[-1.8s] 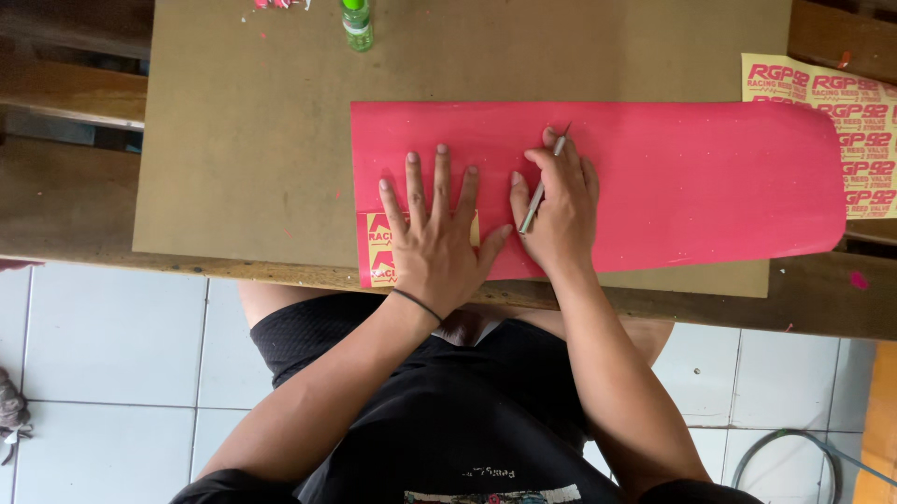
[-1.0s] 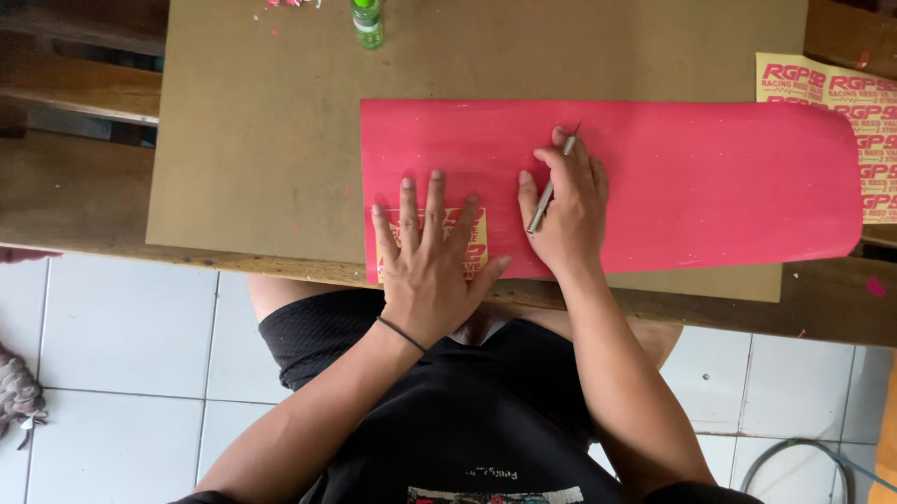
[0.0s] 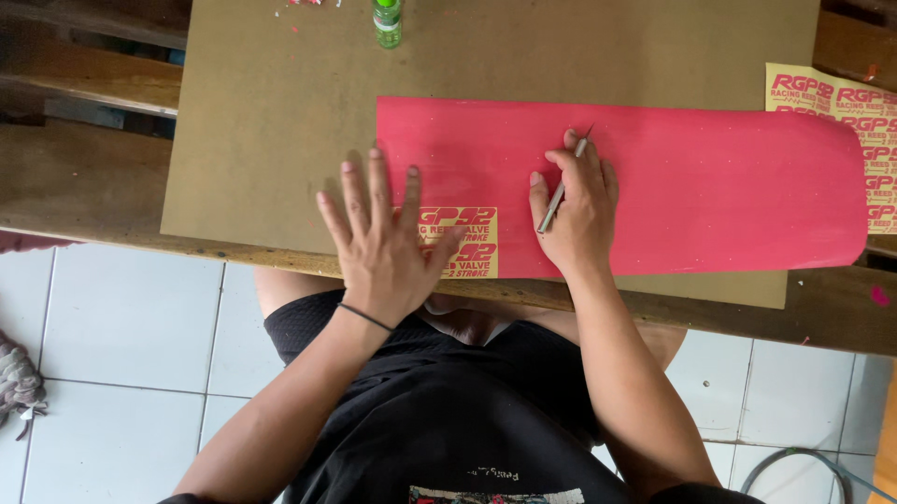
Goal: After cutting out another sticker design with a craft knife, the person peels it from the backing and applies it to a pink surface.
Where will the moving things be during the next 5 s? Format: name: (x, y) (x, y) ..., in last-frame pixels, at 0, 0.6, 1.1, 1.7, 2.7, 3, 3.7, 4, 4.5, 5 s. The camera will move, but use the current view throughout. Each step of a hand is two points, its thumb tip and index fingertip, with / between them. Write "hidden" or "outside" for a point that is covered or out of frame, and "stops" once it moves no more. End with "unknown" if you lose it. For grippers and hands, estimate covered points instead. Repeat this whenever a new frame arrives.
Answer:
silver craft knife: (563, 183) (543, 247) (555, 254) (532, 260) (550, 248) (534, 250) (529, 251) (533, 246) (545, 247) (523, 246)
left hand: (470, 238)/(418, 179) (502, 238)/(491, 187) (502, 223)/(502, 186) (491, 228)/(490, 204) (487, 205)/(481, 204) (480, 206)/(476, 206) (480, 200)/(475, 203) (471, 195)/(468, 198) (469, 205)/(464, 208) (462, 205)/(454, 204)
right hand: (536, 182)/(551, 164) (516, 234)/(521, 212) (533, 234)/(529, 217) (516, 241)/(516, 234) (523, 237)/(525, 224) (512, 234)/(510, 224) (509, 239)/(507, 229) (512, 233)/(513, 219) (518, 231)/(523, 213) (508, 232)/(509, 223)

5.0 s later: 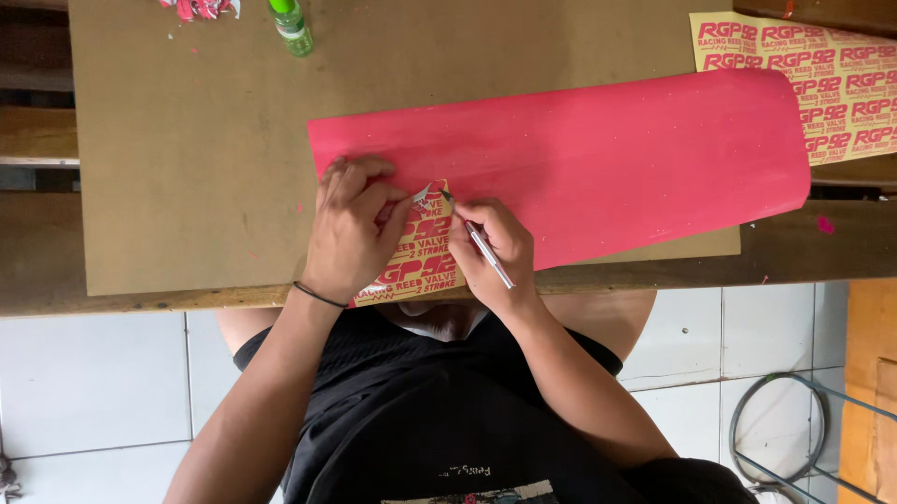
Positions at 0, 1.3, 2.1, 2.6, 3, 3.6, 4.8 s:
silver craft knife: (478, 239) (475, 244) (479, 248) (477, 248) (480, 247) (442, 276) (479, 231)
left hand: (409, 206)/(401, 207) (403, 204)/(397, 205) (405, 207)/(398, 207) (401, 205)/(395, 207) (399, 206)/(392, 208) (401, 207)/(395, 207) (385, 207)/(379, 216)
right hand: (460, 227)/(459, 219) (452, 238)/(447, 227) (454, 239)/(452, 231) (452, 239)/(450, 231) (456, 235)/(453, 227) (426, 261)/(402, 258) (455, 223)/(455, 216)

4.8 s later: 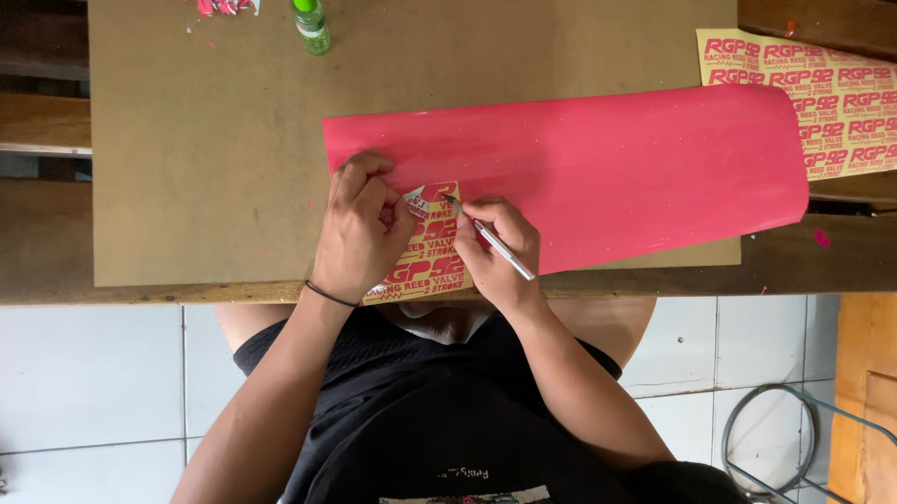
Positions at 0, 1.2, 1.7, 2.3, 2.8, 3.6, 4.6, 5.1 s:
silver craft knife: (489, 237) (484, 247) (480, 246) (469, 258) (479, 252) (475, 258) (471, 259) (468, 260)
pink and white vinyl strip: (416, 202) (422, 201) (414, 201) (414, 202) (413, 201) (403, 203) (397, 205) (392, 203)
left hand: (396, 210)/(391, 220) (406, 211)/(399, 219) (393, 211)/(390, 218) (390, 208)/(385, 217) (395, 208)/(388, 212) (385, 210)/(378, 214) (371, 210)/(367, 218) (366, 205)/(362, 213)
right hand: (466, 228)/(467, 221) (459, 238)/(459, 235) (457, 235)/(452, 220) (448, 237)/(440, 214) (450, 245)/(450, 233) (450, 248)/(448, 243) (443, 251)/(443, 245) (439, 251)/(439, 247)

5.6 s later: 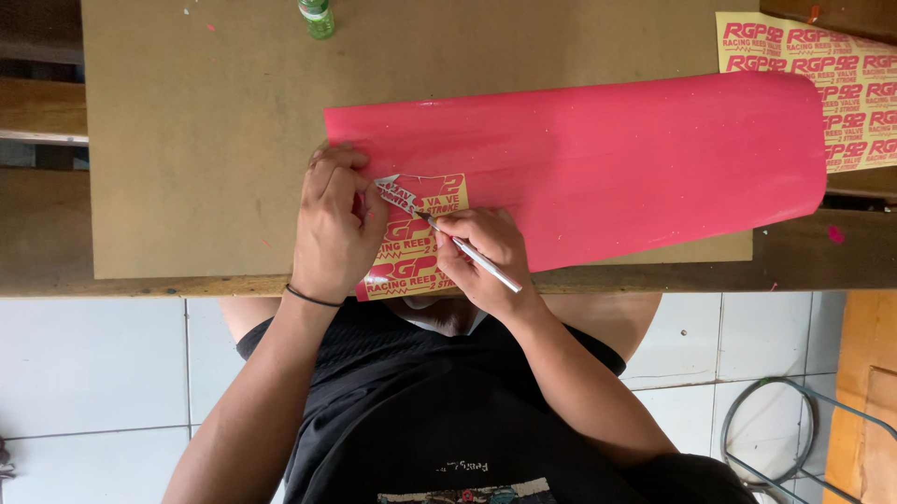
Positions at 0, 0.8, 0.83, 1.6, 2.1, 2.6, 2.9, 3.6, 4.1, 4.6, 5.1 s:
silver craft knife: (469, 252) (470, 252) (471, 252) (470, 252) (470, 251) (472, 252) (470, 252) (470, 253) (454, 262) (481, 247) (463, 257)
right hand: (441, 243)/(440, 237) (441, 243)/(442, 237) (442, 243)/(442, 237) (443, 242)/(442, 238) (443, 243)/(442, 237) (443, 243)/(442, 236) (443, 242)/(442, 236) (442, 243)/(441, 234) (431, 246)/(412, 230) (460, 236)/(445, 211) (435, 244)/(438, 237)

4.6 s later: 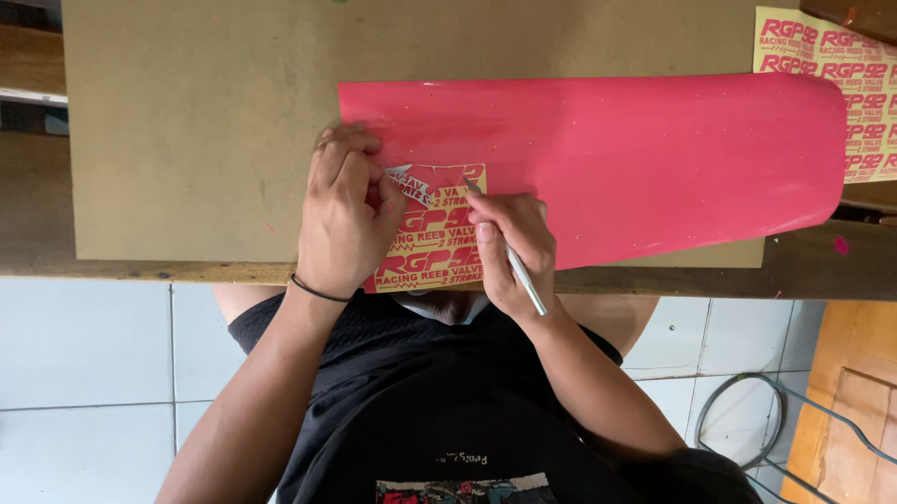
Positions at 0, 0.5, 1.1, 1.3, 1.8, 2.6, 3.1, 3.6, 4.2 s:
silver craft knife: (506, 248) (481, 255) (478, 256) (479, 256) (480, 256) (484, 257) (521, 240) (514, 239) (503, 235)
large pink vinyl sheet: (591, 172) (591, 172) (591, 172) (591, 172) (591, 172) (591, 172) (605, 178) (616, 165) (616, 167)
pink and white vinyl strip: (408, 183) (409, 185) (409, 185) (409, 185) (406, 186) (404, 185) (413, 189) (425, 186) (427, 187)
right hand: (484, 234)/(470, 207) (453, 239)/(457, 232) (453, 237)/(455, 232) (452, 237)/(454, 233) (453, 235)/(455, 233) (455, 238)/(456, 231) (482, 219)/(489, 198) (489, 219)/(494, 213) (473, 221)/(472, 209)

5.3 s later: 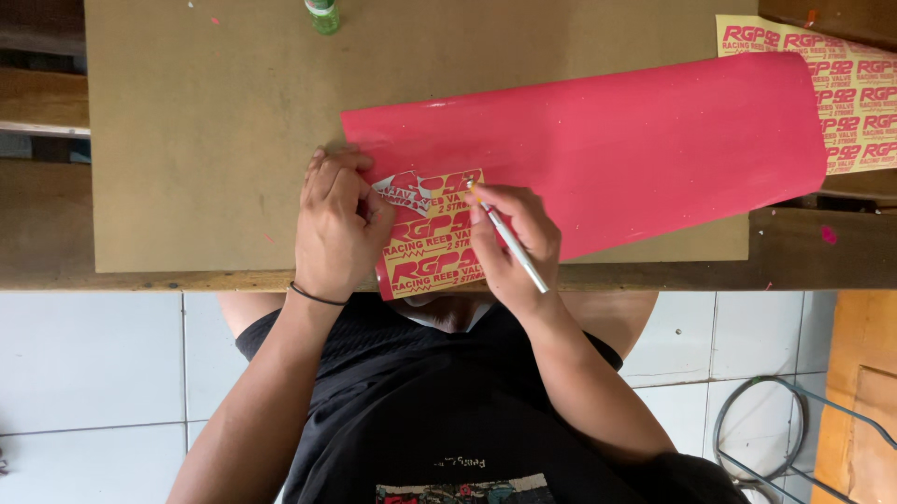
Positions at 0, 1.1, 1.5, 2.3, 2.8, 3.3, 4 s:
silver craft knife: (506, 235) (467, 253) (468, 249) (480, 246) (481, 247) (484, 244) (475, 234)
pink and white vinyl strip: (401, 193) (409, 195) (400, 193) (398, 192) (393, 192) (386, 193) (377, 195)
left hand: (370, 205)/(367, 214) (383, 202)/(376, 208) (365, 203)/(362, 210) (363, 201)/(360, 207) (359, 200)/(358, 205) (344, 196)/(342, 203) (331, 195)/(330, 204)
right hand: (478, 221)/(477, 197) (449, 233)/(442, 211) (450, 231)/(444, 213) (454, 237)/(454, 229) (455, 235)/(453, 221) (456, 235)/(454, 223) (452, 228)/(450, 213)

